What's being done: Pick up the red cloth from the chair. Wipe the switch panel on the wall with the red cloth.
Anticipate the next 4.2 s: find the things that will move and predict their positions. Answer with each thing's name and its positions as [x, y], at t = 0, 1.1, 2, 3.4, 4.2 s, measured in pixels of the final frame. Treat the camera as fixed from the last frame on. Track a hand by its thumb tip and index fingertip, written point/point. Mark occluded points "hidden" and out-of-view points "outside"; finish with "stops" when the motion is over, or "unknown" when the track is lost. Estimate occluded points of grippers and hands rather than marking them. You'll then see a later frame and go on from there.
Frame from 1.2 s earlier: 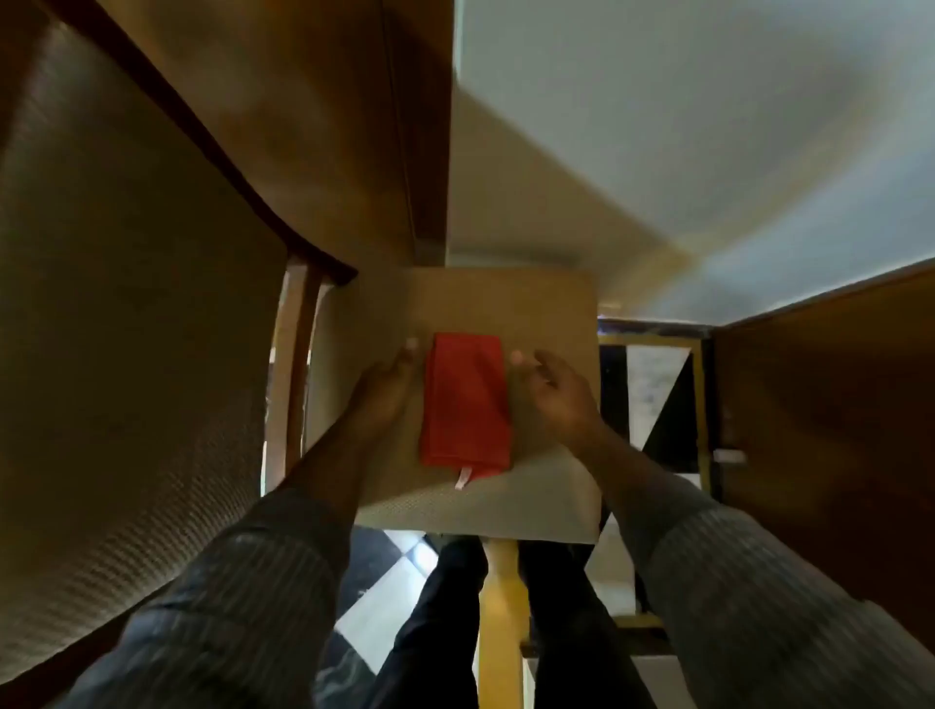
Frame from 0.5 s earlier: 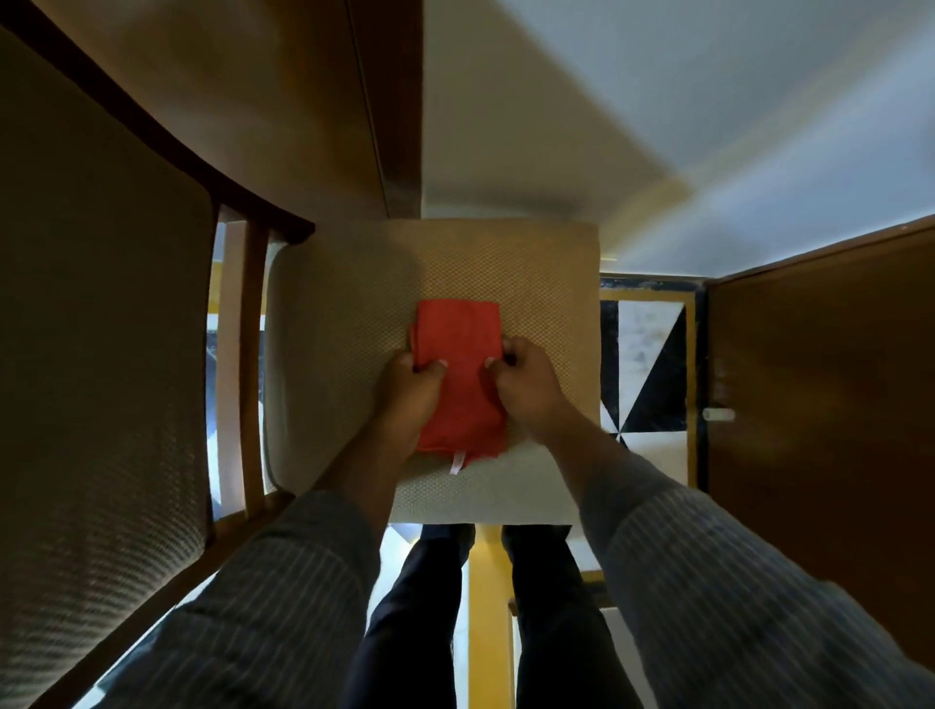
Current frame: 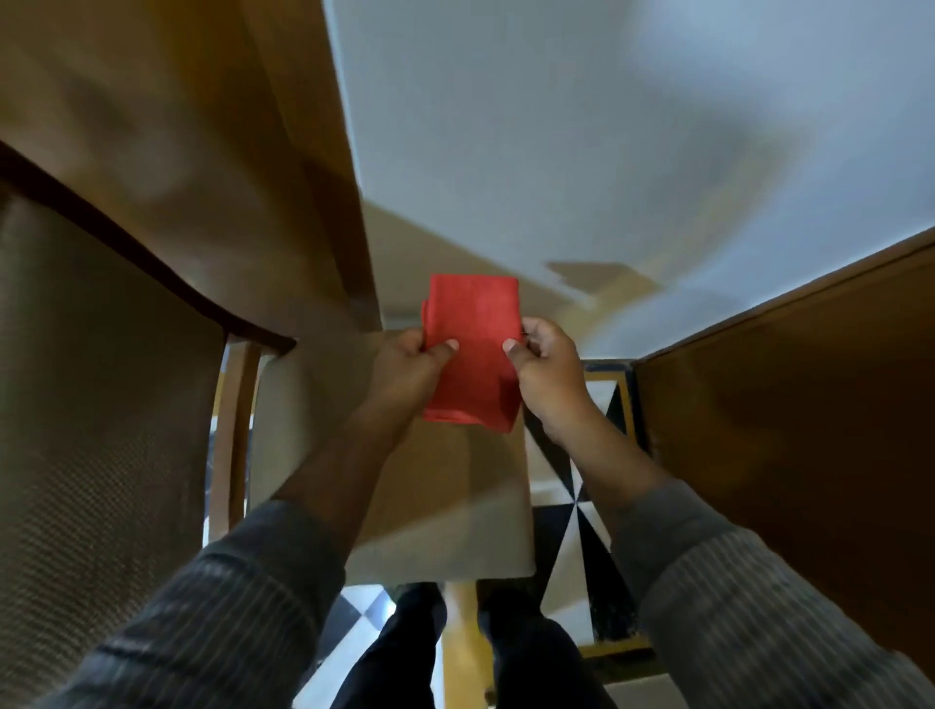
folded red cloth: [473, 349] hidden hidden hidden outside

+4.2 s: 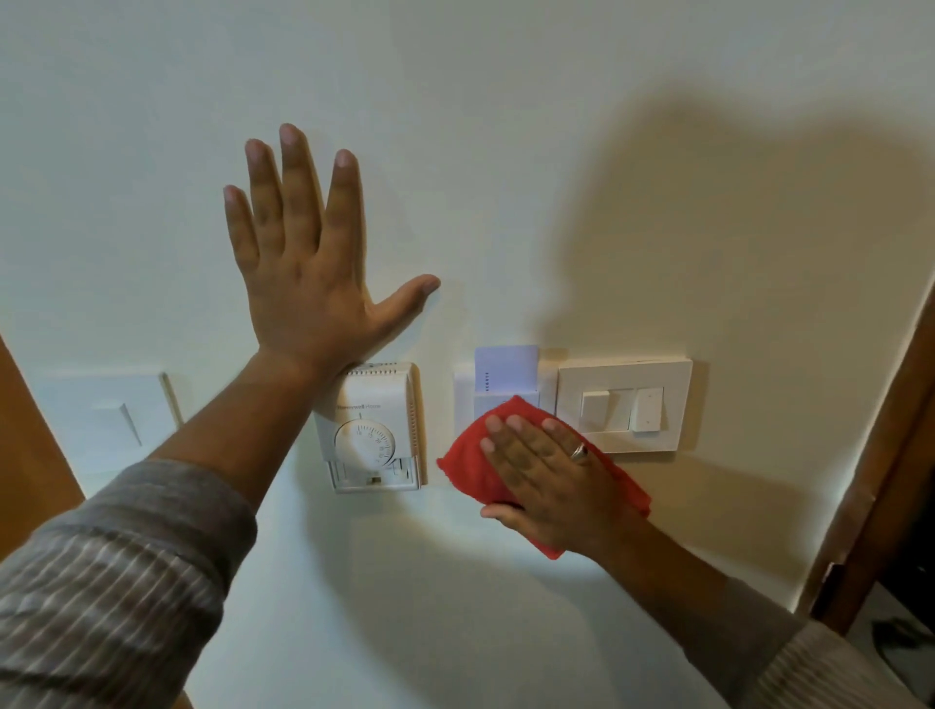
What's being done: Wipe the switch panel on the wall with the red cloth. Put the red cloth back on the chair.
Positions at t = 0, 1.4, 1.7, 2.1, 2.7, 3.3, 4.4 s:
folded red cloth: [538, 475] [541, 466] [556, 477] [517, 478] [539, 467] [501, 490] outside
left hand: [428, 264]/[329, 154] [425, 262]/[329, 151] [423, 263]/[327, 153] [425, 264]/[329, 155] [424, 263]/[327, 153] [421, 268]/[331, 156] outside/[228, 700]
right hand: [478, 496]/[484, 426] [492, 461]/[500, 408] [507, 478]/[506, 430] [466, 487]/[460, 432] [485, 468]/[498, 407] [527, 426]/[530, 395] [257, 688]/[296, 659]

